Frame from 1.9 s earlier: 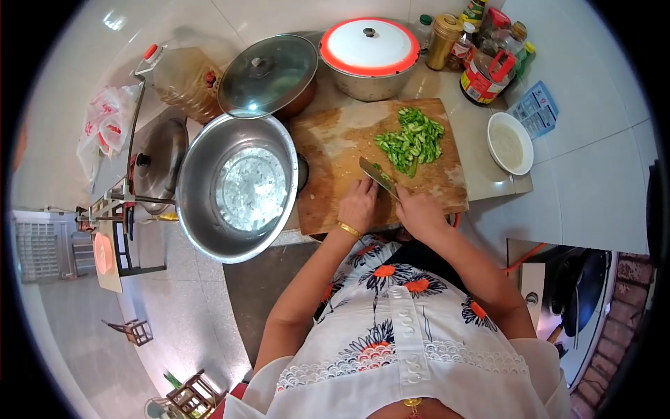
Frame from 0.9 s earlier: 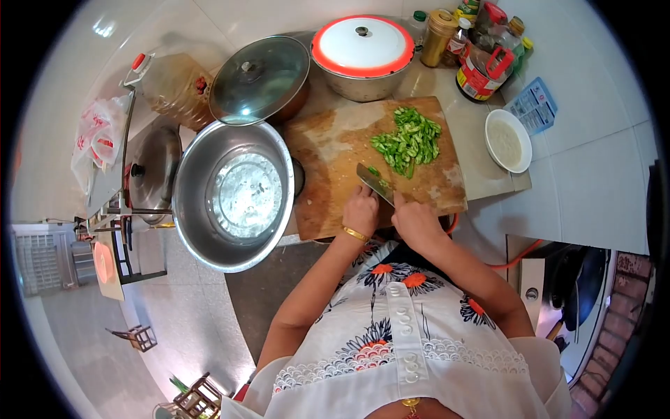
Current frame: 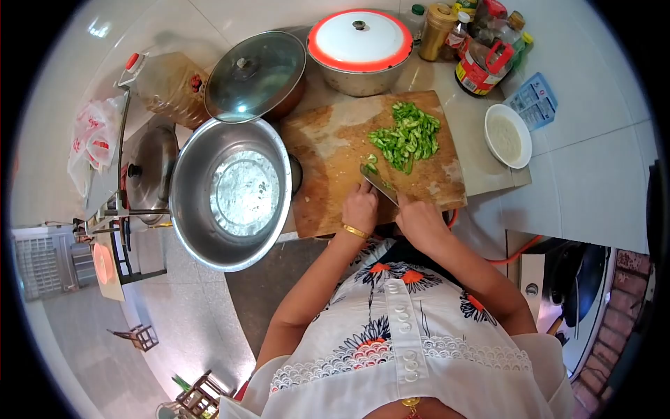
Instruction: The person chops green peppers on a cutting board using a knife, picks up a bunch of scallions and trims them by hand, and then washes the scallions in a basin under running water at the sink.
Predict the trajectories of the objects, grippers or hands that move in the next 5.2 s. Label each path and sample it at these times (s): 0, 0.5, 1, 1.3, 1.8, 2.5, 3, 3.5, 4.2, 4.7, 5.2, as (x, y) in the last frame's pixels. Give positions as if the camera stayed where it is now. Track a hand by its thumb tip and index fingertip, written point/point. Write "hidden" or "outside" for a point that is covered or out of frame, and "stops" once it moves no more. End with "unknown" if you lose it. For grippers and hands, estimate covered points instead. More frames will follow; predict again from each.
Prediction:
kitchen cleaver: (381, 185) (371, 168) (375, 183) (369, 169) (364, 170) (373, 185) (372, 177) (361, 163) (363, 173) (376, 182) (365, 182)
left hand: (371, 199)/(373, 191) (374, 197)/(373, 184) (373, 201)/(373, 193) (373, 198)/(373, 189) (376, 199)/(376, 191) (375, 202)/(375, 195) (367, 193)/(368, 177) (369, 193)/(369, 180) (372, 196)/(370, 187) (368, 199)/(366, 183) (368, 198)/(370, 189)
right hand: (403, 213)/(407, 206) (391, 193)/(395, 187) (394, 209)/(399, 205) (387, 190)/(391, 188) (383, 193)/(387, 192) (395, 211)/(399, 207) (392, 202)/(395, 198) (376, 182)/(379, 182) (382, 194)/(385, 194) (391, 205)/(396, 200) (385, 207)/(389, 204)

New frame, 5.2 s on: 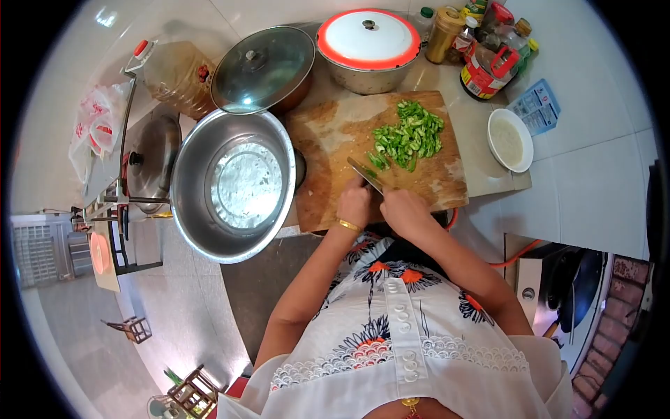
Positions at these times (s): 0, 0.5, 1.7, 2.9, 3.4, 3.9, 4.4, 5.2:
kitchen cleaver: (368, 178) (379, 187) (368, 182) (384, 175) (375, 167) (385, 177) (374, 165) (379, 179)
right hand: (388, 203)/(391, 200) (393, 209)/(397, 203) (383, 205)/(387, 204) (405, 199)/(409, 194) (391, 187)/(396, 183) (404, 201)/(408, 195) (395, 186)/(397, 185) (394, 199)/(399, 195)

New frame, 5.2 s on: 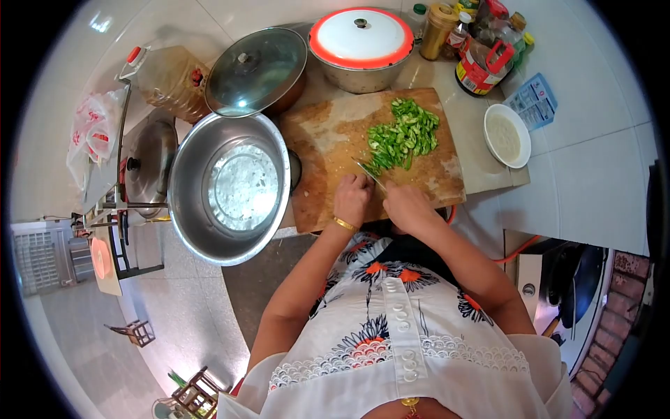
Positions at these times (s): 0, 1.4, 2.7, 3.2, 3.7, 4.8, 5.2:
kitchen cleaver: (374, 178) (377, 169) (371, 175) (362, 200) (400, 152) (383, 147) (374, 154)
green pepper with stem: (371, 176) (360, 185) (256, 179) (241, 190) (345, 239) hidden hidden
pile of chopped green peppers: (404, 134) (404, 134) (404, 134) (404, 134) (414, 124) stops
left hand: (368, 188)/(367, 188) (353, 189)/(354, 181) (252, 186)/(250, 182) (238, 200)/(234, 195) (336, 249)/(336, 246) (327, 223)/(325, 211) (289, 281)/(287, 273)
right hand: (390, 198)/(394, 194) (396, 187)/(396, 190) (391, 195)/(394, 192) (382, 211)/(388, 206) (413, 164)/(417, 171) (403, 176)/(407, 159) (402, 173)/(402, 156)

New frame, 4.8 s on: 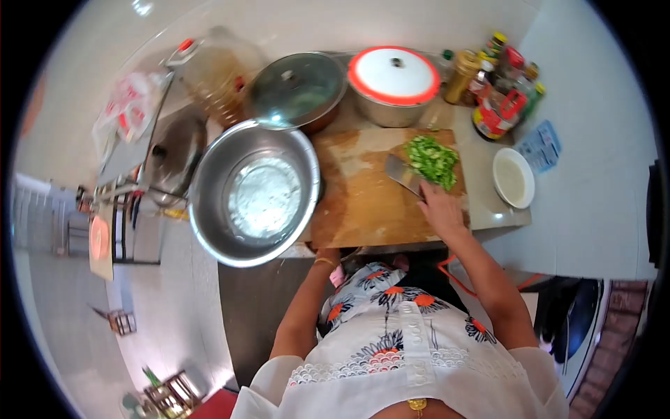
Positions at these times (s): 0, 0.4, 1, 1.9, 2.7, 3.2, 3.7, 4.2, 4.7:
kitchen cleaver: (405, 176) (397, 181) (371, 212) hidden hidden hidden hidden hidden hidden
left hand: (338, 246)/(337, 234) (290, 297)/(290, 289) (298, 353)/(293, 349) (291, 397)/(290, 396) (213, 372)/(214, 372) (194, 372)/(197, 372) (155, 361)/(157, 362) (143, 355)/(147, 356) (134, 372)/(136, 373)
right hand: (419, 206)/(424, 190) (418, 203)/(420, 187) (295, 276)/(293, 276) (207, 363)/(205, 361) (145, 327)/(146, 325) (138, 297)/(141, 295) (128, 293)/(131, 292) (114, 324)/(116, 324) (110, 333)/(111, 332)

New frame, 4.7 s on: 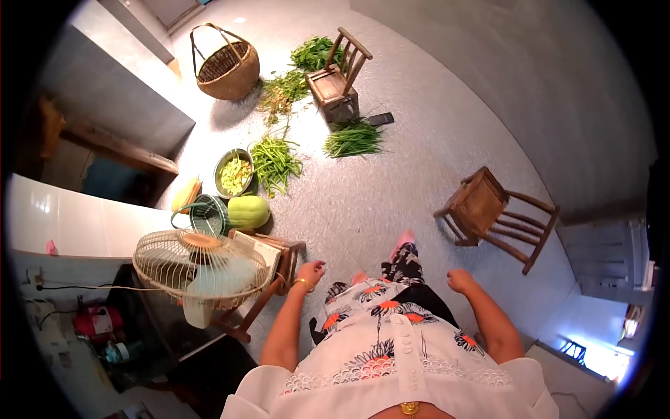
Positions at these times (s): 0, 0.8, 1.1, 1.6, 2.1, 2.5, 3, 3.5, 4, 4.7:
bunch of scallions: (353, 140) (353, 140) (353, 140) (353, 140) (353, 140) (343, 137) (349, 144) (346, 142) (345, 133) (350, 119)
left hand: (324, 271)/(323, 264) (365, 176)/(362, 172) (356, 148)/(354, 145) (363, 137)/(362, 135) (353, 133)/(353, 134) (349, 131)/(349, 132) (353, 131)/(352, 131) (355, 132)/(355, 132) (361, 136)/(361, 136) (363, 109)/(351, 122)
right hand: (450, 280)/(449, 278) (417, 136)/(417, 138) (394, 125)/(393, 127) (363, 129)/(364, 131) (345, 132)/(346, 133) (339, 132)/(339, 120) (360, 161)/(348, 144) (355, 146)/(341, 136) (346, 134)/(343, 135) (365, 123)/(349, 120)

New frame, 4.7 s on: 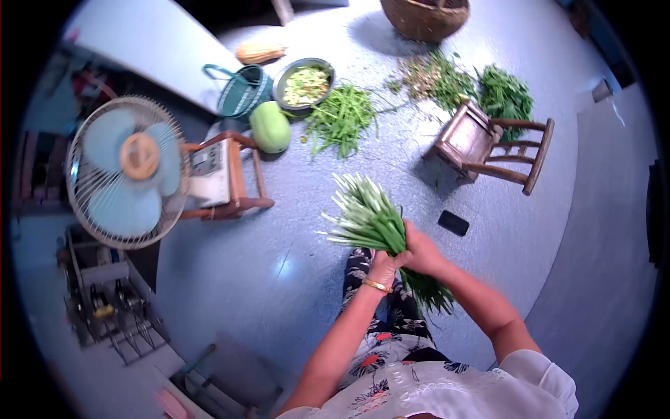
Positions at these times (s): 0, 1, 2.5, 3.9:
bunch of scallions: (387, 236) (129, 357) (74, 274) (69, 269)
left hand: (407, 255)/(397, 227) (124, 361)/(123, 346) (62, 286)/(61, 280) (59, 279)/(58, 275)
right hand: (394, 257)/(396, 224) (143, 380)/(121, 369) (56, 257)/(55, 255) (53, 248)/(55, 249)

